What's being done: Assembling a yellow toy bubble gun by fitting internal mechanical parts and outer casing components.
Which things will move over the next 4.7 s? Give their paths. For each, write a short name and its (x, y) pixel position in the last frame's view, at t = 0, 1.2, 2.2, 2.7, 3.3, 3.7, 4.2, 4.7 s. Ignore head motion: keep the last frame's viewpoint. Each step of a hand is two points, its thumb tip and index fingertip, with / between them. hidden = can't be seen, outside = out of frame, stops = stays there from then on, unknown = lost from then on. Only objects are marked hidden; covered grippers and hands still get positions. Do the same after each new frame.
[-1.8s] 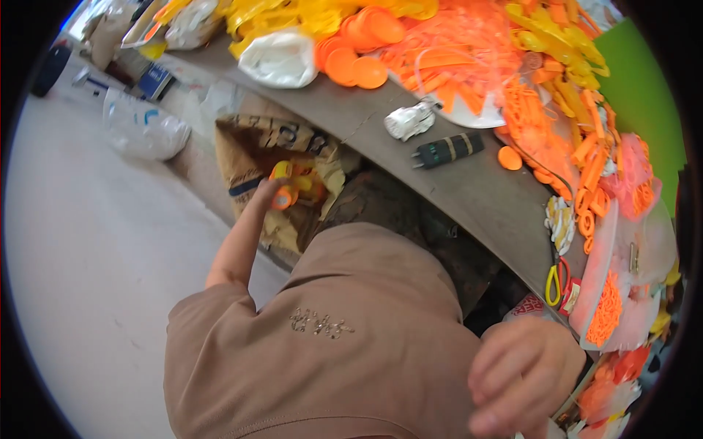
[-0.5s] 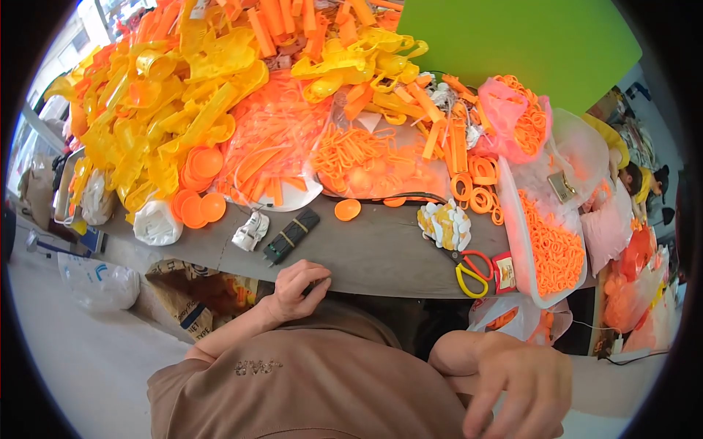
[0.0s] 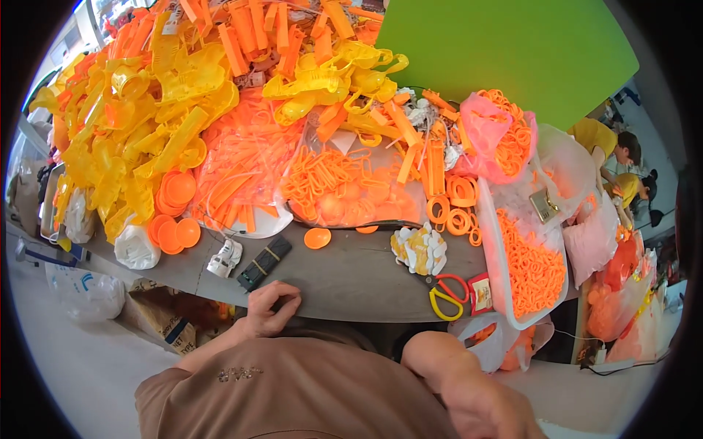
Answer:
yellow toy gun casing half: hidden hidden (190, 75) (190, 75) (190, 75) (198, 71) (185, 73) (329, 304)
left hand: (296, 300)/(296, 294) (330, 297)/(329, 265) (325, 298)/(319, 276) (333, 310)/(330, 292) (290, 275)/(283, 254) (208, 94)/(212, 86) (183, 85)/(182, 78) (285, 310)/(291, 303)
right hand: outside (360, 297)/(366, 280) (371, 296)/(373, 287) (381, 287)/(385, 280) (382, 283)/(384, 278) (379, 286)/(381, 282) (378, 286)/(379, 283) (413, 284)/(410, 260)

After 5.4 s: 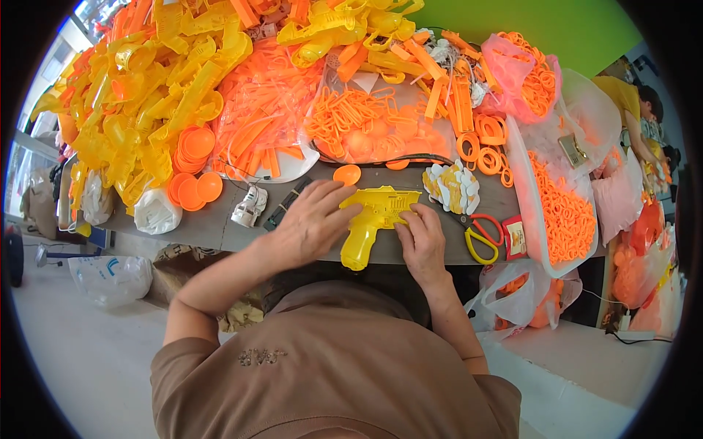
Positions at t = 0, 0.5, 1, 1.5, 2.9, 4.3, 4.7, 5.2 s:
yellow toy gun casing half: (371, 216) (369, 204) stops
left hand: (343, 236)/(356, 214) (361, 254)/(358, 220) stops

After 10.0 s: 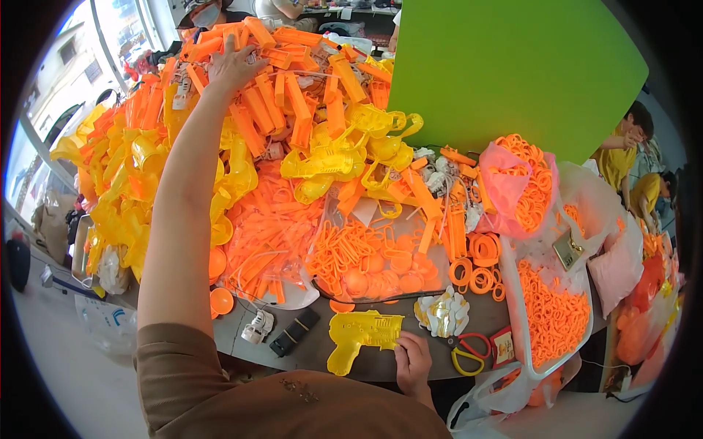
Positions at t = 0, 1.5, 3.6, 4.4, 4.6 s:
left hand: (266, 61)/(252, 44) (186, 36)/(159, 32) (228, 236)/(219, 206) (299, 340)/(289, 324) (292, 341)/(284, 330)

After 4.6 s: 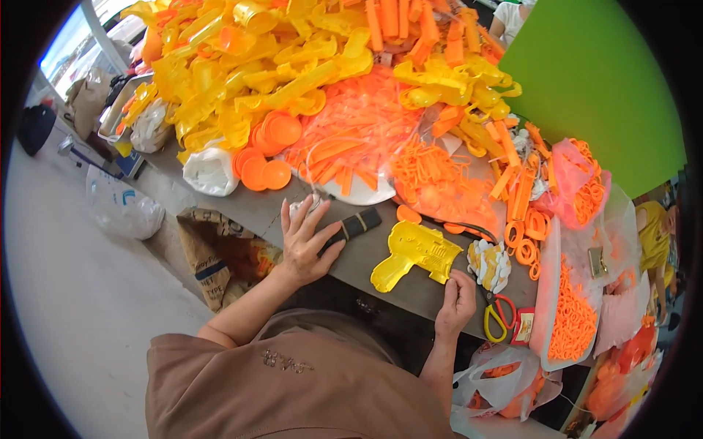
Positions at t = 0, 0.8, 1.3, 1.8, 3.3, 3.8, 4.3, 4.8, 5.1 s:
left hand: (338, 242)/(336, 225) (311, 226)/(293, 193) (312, 224)/(300, 199) (313, 224)/(305, 199) (314, 226)/(305, 201) (302, 222)/(295, 198) (297, 214)/(292, 191) (293, 211)/(287, 187) (303, 215)/(294, 192)
right hand: (453, 282)/(453, 276) (456, 282)/(456, 275) (456, 282)/(455, 275) (455, 280)/(455, 274) (453, 282)/(453, 277) (444, 281)/(447, 277) (440, 277)/(446, 275) (440, 275)/(445, 277) (447, 281)/(450, 279)

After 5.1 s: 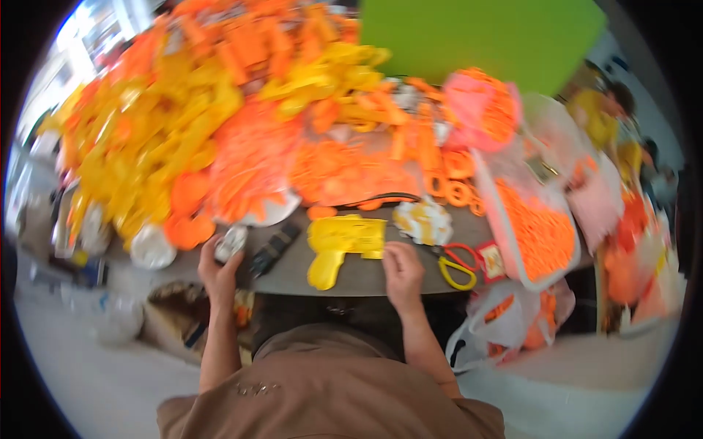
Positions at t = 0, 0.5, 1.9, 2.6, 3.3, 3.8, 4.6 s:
white motor mechanism with wires: (230, 244) (215, 232) (242, 245) stops
left hand: (236, 254)/(221, 237) (220, 243)/(211, 228) (215, 232)/(193, 215) (265, 99)/(263, 52) (338, 41)/(329, 32) (300, 15)/(294, 14) (292, 34)/(297, 17)
right hand: (386, 254)/(387, 251) (392, 249)/(391, 244) (396, 250)/(395, 243) (392, 256)/(394, 248) (394, 267)/(393, 262) (394, 266)/(394, 260) outside

